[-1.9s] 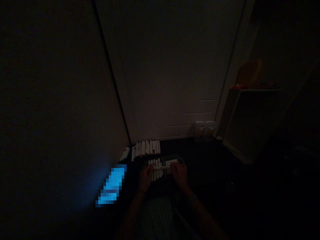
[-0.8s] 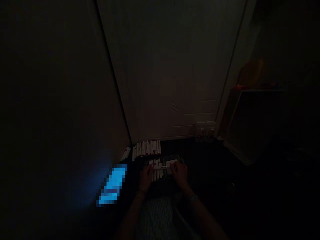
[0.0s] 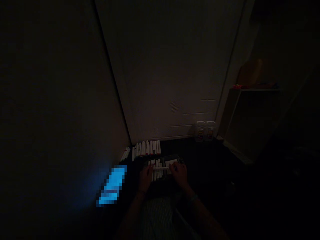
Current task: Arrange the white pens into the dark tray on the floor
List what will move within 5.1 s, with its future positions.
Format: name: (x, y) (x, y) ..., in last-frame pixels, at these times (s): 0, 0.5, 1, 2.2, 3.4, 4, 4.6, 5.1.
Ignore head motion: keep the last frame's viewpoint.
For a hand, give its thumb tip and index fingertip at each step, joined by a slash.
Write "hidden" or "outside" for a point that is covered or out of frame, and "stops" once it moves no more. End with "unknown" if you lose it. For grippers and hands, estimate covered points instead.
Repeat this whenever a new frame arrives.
white marker pen: (161, 168) (161, 168) (161, 168) (161, 167) (167, 163) (166, 163) (164, 157) (168, 160)
left hand: (152, 167)/(153, 166) (152, 167)/(153, 166) (152, 167)/(154, 167) (152, 167)/(154, 165) (154, 167)/(155, 166) (161, 171)/(162, 163) (159, 170)/(161, 164) (158, 169)/(160, 164)
right hand: (172, 165)/(172, 168) (171, 165)/(172, 168) (172, 165)/(172, 169) (173, 164)/(172, 168) (170, 166)/(168, 164) (169, 166)/(168, 165) (166, 161)/(165, 158) (168, 163)/(168, 163)

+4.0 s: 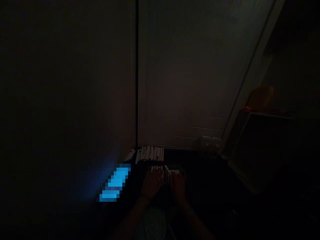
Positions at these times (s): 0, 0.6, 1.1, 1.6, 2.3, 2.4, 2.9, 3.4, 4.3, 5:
white marker pen: (169, 171) (168, 165) (171, 168) (167, 168) (162, 169) (161, 170) (162, 174) (163, 173) stops
left hand: (163, 179)/(164, 171) (160, 177)/(163, 172) (160, 176)/(162, 171) (160, 176)/(162, 171) (160, 176)/(162, 172) (160, 176)/(162, 172) (161, 177)/(163, 172) (161, 177)/(163, 171) (165, 187)/(167, 177) (167, 187)/(167, 178)
right hand: (171, 175)/(170, 174) (169, 169)/(168, 166) (171, 172)/(170, 172) (167, 173)/(167, 173) (164, 175)/(164, 176) (163, 175)/(164, 174) (167, 175)/(165, 173) (167, 175)/(165, 173) (172, 175)/(170, 170) (168, 170)/(166, 165)

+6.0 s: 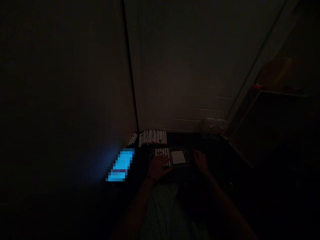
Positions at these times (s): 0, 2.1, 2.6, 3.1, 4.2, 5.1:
white marker pen with dark blue cap: (132, 139) hidden (145, 126) (174, 158) (179, 153) (181, 155)
right hand: (195, 153)/(193, 150) (191, 159)/(187, 154) (193, 156)/(191, 152) (178, 156)/(179, 151) (180, 151)/(177, 152) (180, 153)/(177, 155)

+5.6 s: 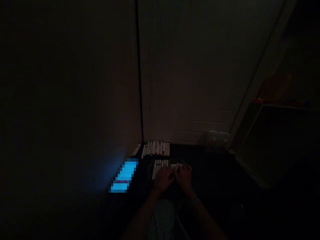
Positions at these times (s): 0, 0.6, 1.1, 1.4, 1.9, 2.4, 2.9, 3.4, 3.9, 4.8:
white marker pen with dark blue cap: (177, 168) (170, 168) (176, 169) (174, 165) (176, 166) (174, 165) (177, 165) (181, 165) stops
left hand: (175, 177)/(175, 174) (165, 167)/(165, 161) (172, 169)/(173, 169) (166, 166)/(167, 167) (169, 167)/(169, 166) (167, 166)/(167, 166) (170, 168)/(169, 168) (175, 172)/(172, 166) (173, 170)/(173, 168) (174, 172)/(172, 173)
right hand: (176, 169)/(175, 169) (174, 170)/(171, 171) (184, 164)/(179, 168) (181, 165)/(179, 165) (184, 165)/(182, 166) (183, 164)/(179, 164) (187, 164)/(183, 165) (192, 164)/(188, 164) stops

